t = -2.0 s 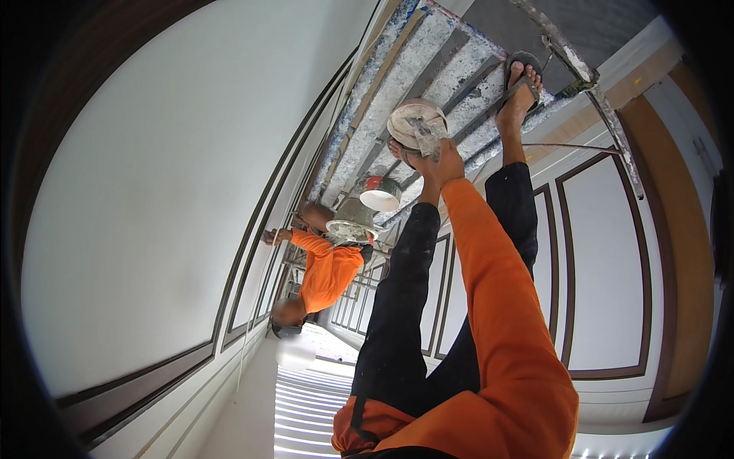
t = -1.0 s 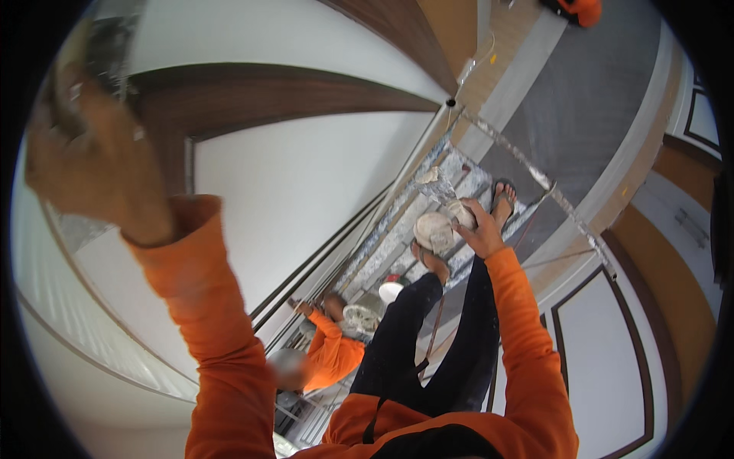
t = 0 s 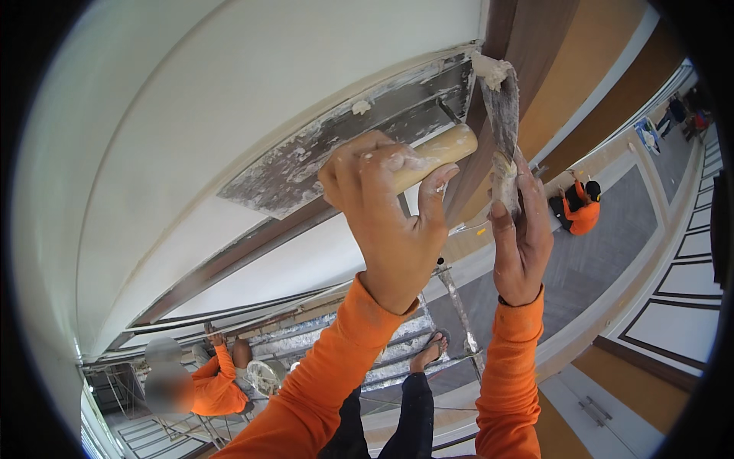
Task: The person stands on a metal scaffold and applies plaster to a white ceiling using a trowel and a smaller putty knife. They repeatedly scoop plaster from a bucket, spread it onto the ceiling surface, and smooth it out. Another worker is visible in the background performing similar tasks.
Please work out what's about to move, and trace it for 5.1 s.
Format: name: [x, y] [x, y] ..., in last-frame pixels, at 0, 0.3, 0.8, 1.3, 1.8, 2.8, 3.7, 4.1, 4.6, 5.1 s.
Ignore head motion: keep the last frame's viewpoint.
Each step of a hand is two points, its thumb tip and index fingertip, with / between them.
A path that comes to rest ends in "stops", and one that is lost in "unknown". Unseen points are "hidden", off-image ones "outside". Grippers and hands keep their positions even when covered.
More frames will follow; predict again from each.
large steel trowel with wooden handle: [350, 135] [347, 136] [350, 137] [357, 155] [346, 263] [338, 323] [372, 296] [344, 317] [332, 338] [332, 335]
putty knife: [503, 138] [512, 127] [503, 123] [512, 152] [529, 282] [409, 385] [408, 301] [411, 305] [388, 339] [394, 340]
left hand: [447, 169]/[408, 159] [445, 168]/[411, 155] [436, 183]/[411, 140] [434, 209]/[423, 170] [384, 317]/[374, 295] [334, 318]/[354, 325] [368, 281]/[380, 287] [334, 300]/[336, 308] [330, 337]/[324, 340] [339, 341]/[333, 339]
right hand: [495, 210]/[513, 164] [488, 200]/[511, 156] [474, 201]/[500, 148] [479, 229]/[504, 175] [513, 330]/[520, 288] [408, 406]/[418, 390] [409, 318]/[418, 304] [403, 321]/[411, 306] [398, 346]/[398, 338] [401, 347]/[402, 339]

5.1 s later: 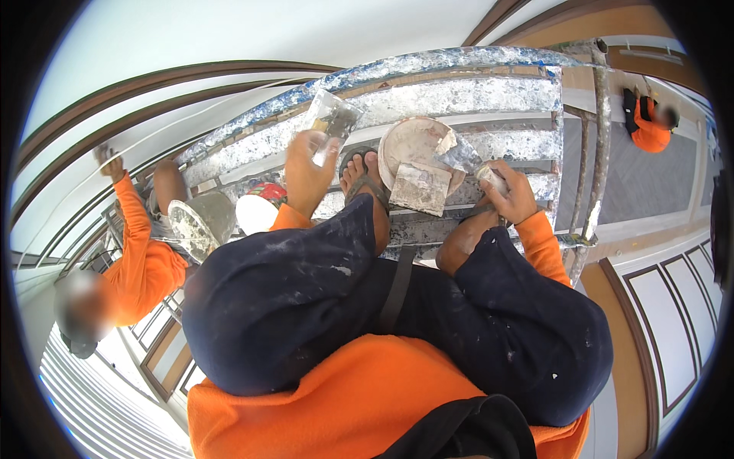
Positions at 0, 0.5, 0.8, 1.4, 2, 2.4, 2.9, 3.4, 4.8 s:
large steel trowel with wooden handle: [326, 130] [315, 141] stops
putty knife: [470, 162] [468, 163] [468, 168] [447, 173] [439, 180] [442, 175] [440, 172] [442, 177] [434, 189]
square plaster-covered scraper plate: [420, 188] [415, 189] [401, 187] [390, 155] [394, 165] [394, 166] [389, 157] [395, 140] [400, 173]
left hand: [343, 144]/[327, 140] [385, 171]/[365, 153] [376, 191]/[380, 180] [386, 150]/[397, 147] [382, 173]/[399, 165] [383, 168]/[397, 155] [380, 152]/[389, 139] [393, 150]/[390, 128] [389, 183]/[405, 156]
right hand: [485, 183]/[488, 166] [484, 185]/[485, 166] [480, 194]/[479, 174] [462, 202]/[453, 179] [453, 210]/[444, 188] [452, 205]/[446, 180] [454, 200]/[449, 177] [463, 191]/[447, 178] [449, 204]/[436, 196]

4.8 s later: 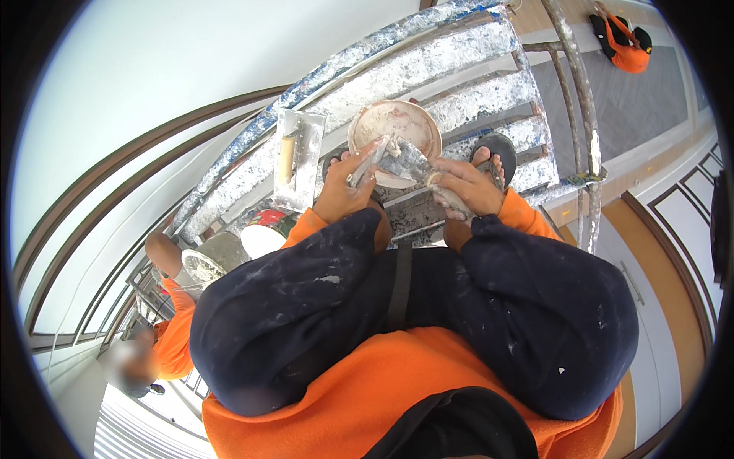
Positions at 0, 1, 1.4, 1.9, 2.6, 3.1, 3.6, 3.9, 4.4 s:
putty knife: [417, 170] [414, 165] [423, 161] [432, 138] [456, 120] [461, 112] [464, 106] [459, 108] [467, 109]
square plaster-covered scraper plate: [368, 163] [354, 151] [339, 144] [349, 145] [358, 126] [357, 113] [358, 105] [363, 108] [364, 130]
left hand: [371, 176]/[377, 146] [362, 159]/[360, 144] [355, 155]/[349, 139] [355, 152]/[353, 137] [347, 126]/[352, 108] [342, 119]/[355, 105] [340, 139]/[357, 82] [339, 144]/[356, 87] [344, 126]/[356, 111]
right hand: [436, 180]/[422, 176] [433, 172]/[417, 167] [441, 173]/[428, 170] [457, 155]/[440, 145] [467, 143]/[453, 122] [469, 145]/[460, 117] [478, 135]/[466, 108] [471, 138]/[462, 108] [470, 144]/[465, 112]

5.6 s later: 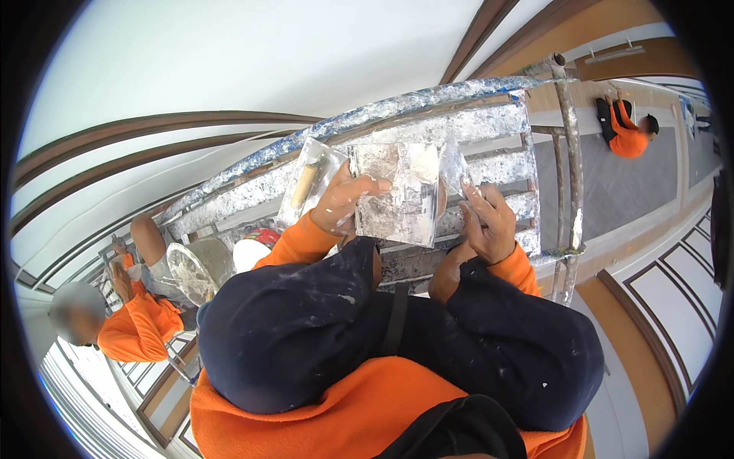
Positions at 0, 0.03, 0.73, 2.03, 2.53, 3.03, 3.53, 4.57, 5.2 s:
large steel trowel with wooden handle: [309, 184] [309, 184] [309, 184] [309, 184] [309, 184] [309, 184] [309, 184] [303, 134] hidden
putty knife: [456, 172] [455, 172] [443, 160] [437, 175] [427, 206] [422, 200] [401, 201] hidden [540, 201]
square plaster-covered scraper plate: [396, 192] [393, 190] [389, 146] [387, 181] [373, 172] [364, 157] [381, 132] [541, 106] hidden
left hand: [379, 186]/[393, 155] [378, 183]/[391, 152] [393, 162]/[394, 128] [359, 155]/[378, 145] [355, 150]/[376, 138] [336, 143]/[358, 129] [355, 142]/[361, 125] [318, 156]/[307, 137] unknown
right hand: [466, 210]/[462, 186] [467, 210]/[464, 184] [458, 199]/[447, 167] [469, 213]/[454, 189] [463, 227]/[444, 209] [451, 229]/[434, 211] [437, 215]/[423, 195] [554, 130]/[547, 111] unknown

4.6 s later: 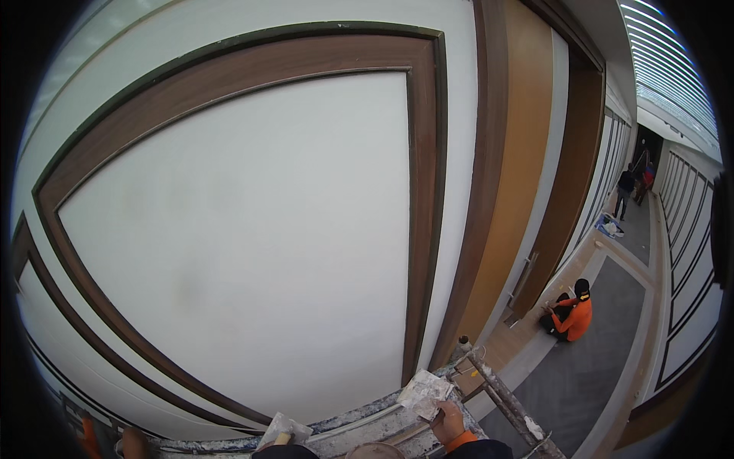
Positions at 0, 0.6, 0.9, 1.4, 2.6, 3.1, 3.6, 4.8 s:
large steel trowel with wooden handle: [282, 434] [390, 5] outside outside outside outside outside [366, 14]
square plaster-covered scraper plate: [424, 396] [504, 272] [510, 244] [523, 146] [476, 67] [474, 68] [476, 71] [483, 81]
left hand: [291, 447]/[284, 437] [394, 141]/[416, 100] [408, 68]/[425, 39] [415, 56]/[427, 31] [411, 71]/[420, 44] [410, 73]/[420, 44] [416, 68]/[423, 46] [420, 68]/[424, 46]
right hand: [437, 404]/[431, 396] [519, 288]/[506, 279] [535, 255]/[518, 250] [543, 146]/[524, 146] [496, 63]/[477, 68] [494, 64]/[477, 68] [496, 67]/[479, 73] [496, 76]/[482, 86]

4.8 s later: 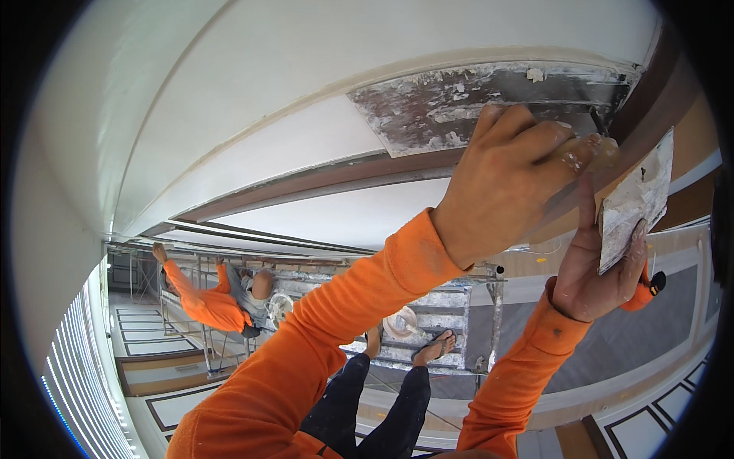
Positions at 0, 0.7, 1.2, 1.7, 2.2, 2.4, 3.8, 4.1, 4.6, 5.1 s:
large steel trowel with wooden handle: [493, 101] [490, 102] [488, 101] [503, 96] [510, 98] [513, 96] [506, 91] [494, 96] [489, 96] [487, 97]
square plaster-covered scraper plate: [637, 201] [634, 198] [631, 197] [624, 185] [619, 174] [621, 176] [629, 174] [637, 183] stops
left hand: [558, 175]/[585, 149] [554, 174]/[584, 150] [555, 177]/[582, 152] [544, 169]/[578, 153] [535, 162]/[569, 139] [539, 162]/[570, 145] [538, 160]/[580, 155] [547, 163]/[584, 156] [551, 168]/[584, 162] [555, 169]/[587, 164]
right hand: [640, 234]/[638, 188] [638, 236]/[637, 185] [636, 229]/[634, 188] [634, 223]/[630, 177] [629, 214]/[627, 171] [632, 215]/[630, 172] [634, 218]/[629, 170] [640, 225]/[639, 170] [641, 222]/[640, 173] [640, 209]/[636, 164]

